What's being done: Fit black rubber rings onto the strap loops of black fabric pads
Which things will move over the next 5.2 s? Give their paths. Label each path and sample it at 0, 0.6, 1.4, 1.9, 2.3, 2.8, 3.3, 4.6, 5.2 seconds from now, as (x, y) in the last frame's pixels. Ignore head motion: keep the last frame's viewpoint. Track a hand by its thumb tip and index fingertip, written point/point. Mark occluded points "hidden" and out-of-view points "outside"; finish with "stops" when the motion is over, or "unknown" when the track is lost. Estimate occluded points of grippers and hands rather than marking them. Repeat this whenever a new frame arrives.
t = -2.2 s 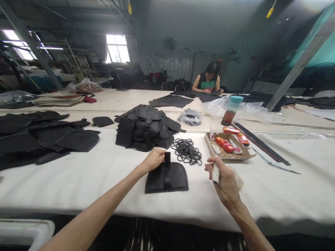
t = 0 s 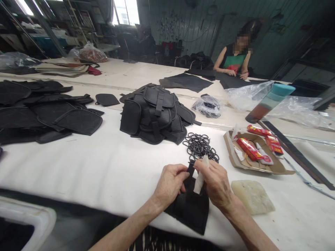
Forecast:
awl with white wrapped handle: (201, 176) (206, 177) (212, 172) (202, 206) (201, 198) (203, 198) (203, 198) (208, 181) (207, 178)
black fabric pad with strap: (189, 204) (190, 201) (189, 185) (183, 180) (181, 179) (181, 182) (181, 182) (179, 186) (180, 185)
black D-shaped ring: (192, 164) (190, 170) (190, 168) (182, 192) (184, 192) hidden hidden (179, 203) (177, 203)
left hand: (188, 174)/(191, 180) (189, 171)/(190, 167) (184, 169)/(190, 188) (188, 178)/(190, 184) (184, 176)/(193, 187) (191, 187)/(195, 197) (188, 186)/(192, 201) (181, 185)/(188, 195) (181, 184)/(185, 193)
right hand: (199, 168)/(192, 169) (195, 171)/(197, 167) (197, 168)/(200, 163) (192, 196)/(187, 199) (192, 188)/(195, 183) (192, 189)/(196, 187) (193, 190)/(197, 190) (193, 178)/(199, 174) (191, 177)/(197, 171)

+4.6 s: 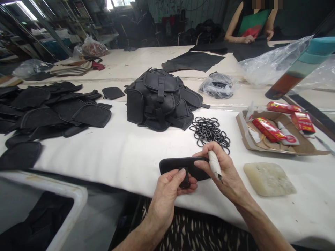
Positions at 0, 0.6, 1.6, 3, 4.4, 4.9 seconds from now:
awl with white wrapped handle: (214, 163) (213, 161) (215, 159) hidden outside (253, 176)
black fabric pad with strap: (184, 169) (185, 167) (186, 164) (200, 157) (204, 158) (202, 158)
black D-shaped ring: (184, 183) (183, 183) (182, 179) (198, 170) (203, 169) (202, 170)
left hand: (186, 168)/(194, 177) (186, 167)/(191, 175) (186, 164)/(190, 172) (204, 160)/(203, 164) (206, 159)/(208, 163) (204, 162)/(208, 164)

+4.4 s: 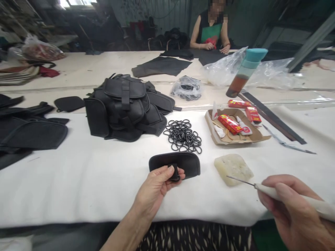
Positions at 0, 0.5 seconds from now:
awl with white wrapped handle: (288, 199) (216, 175)
right hand: (269, 183)/(265, 190) (204, 165)/(201, 171)

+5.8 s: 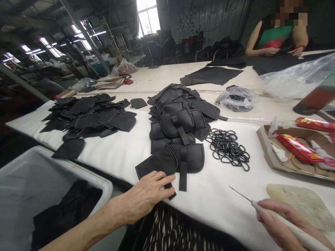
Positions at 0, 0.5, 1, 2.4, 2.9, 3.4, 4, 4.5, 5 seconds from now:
awl with white wrapped handle: hidden (293, 205) (245, 173) (252, 173) (236, 164) (232, 169) (234, 174) (237, 176) (221, 196)
black fabric pad with strap: (156, 166) (155, 165) (163, 175) (200, 199) (198, 197) (194, 192) (198, 196) (203, 192) (197, 174)
black D-shaped ring: hidden hidden (244, 158) (223, 167) (215, 168) (214, 178) (206, 170) (208, 173) (201, 184)
left hand: (159, 190)/(174, 191) (163, 189)/(175, 184) (166, 158)/(171, 161) (205, 171)/(208, 175) (205, 173)/(211, 180) (205, 175)/(211, 184) (204, 166)/(207, 168) (207, 174)/(205, 167) (205, 170)/(211, 185)

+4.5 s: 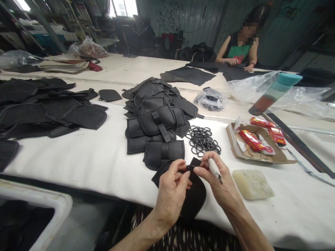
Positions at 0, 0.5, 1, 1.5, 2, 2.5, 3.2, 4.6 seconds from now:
awl with white wrapped handle: (214, 169) (202, 190) (207, 196) (203, 191) (203, 190) (206, 194) (211, 171) (216, 169)
black fabric pad with strap: (184, 190) (179, 172) (182, 174) (182, 174) (182, 175) (182, 175) (181, 175) (181, 172)
black D-shaped ring: (189, 169) (183, 182) (186, 186) hidden hidden hidden (182, 191) (180, 187)
left hand: (188, 171)/(186, 164) (186, 168)/(192, 181) (189, 173)/(193, 180) unknown
right hand: (197, 166)/(204, 162) (190, 189)/(186, 191) (193, 190)/(194, 187) (192, 181)/(195, 181) (192, 181)/(196, 183) (196, 184)/(198, 184) (197, 166)/(203, 165) (202, 165)/(208, 161)

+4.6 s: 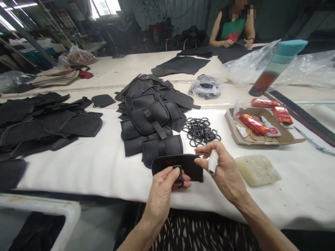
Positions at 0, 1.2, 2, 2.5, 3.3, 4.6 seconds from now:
awl with white wrapped handle: (213, 161) outside (320, 194) (291, 186) (211, 163) (256, 182)
black fabric pad with strap: (177, 168) (169, 158) (171, 152) (172, 156) (171, 159) (172, 160)
black D-shaped ring: (178, 183) (172, 172) (176, 164) (176, 166) (173, 171) (171, 171)
left hand: (180, 168)/(186, 174) (177, 159)/(176, 163) (176, 154)/(177, 157) (177, 158)/(181, 159) (174, 162)/(182, 164) (172, 158)/(179, 167)
right hand: (198, 159)/(204, 154) (308, 192)/(296, 186) (290, 173)/(291, 190) (269, 172)/(260, 175) (198, 156)/(197, 162) (231, 175)/(232, 171)

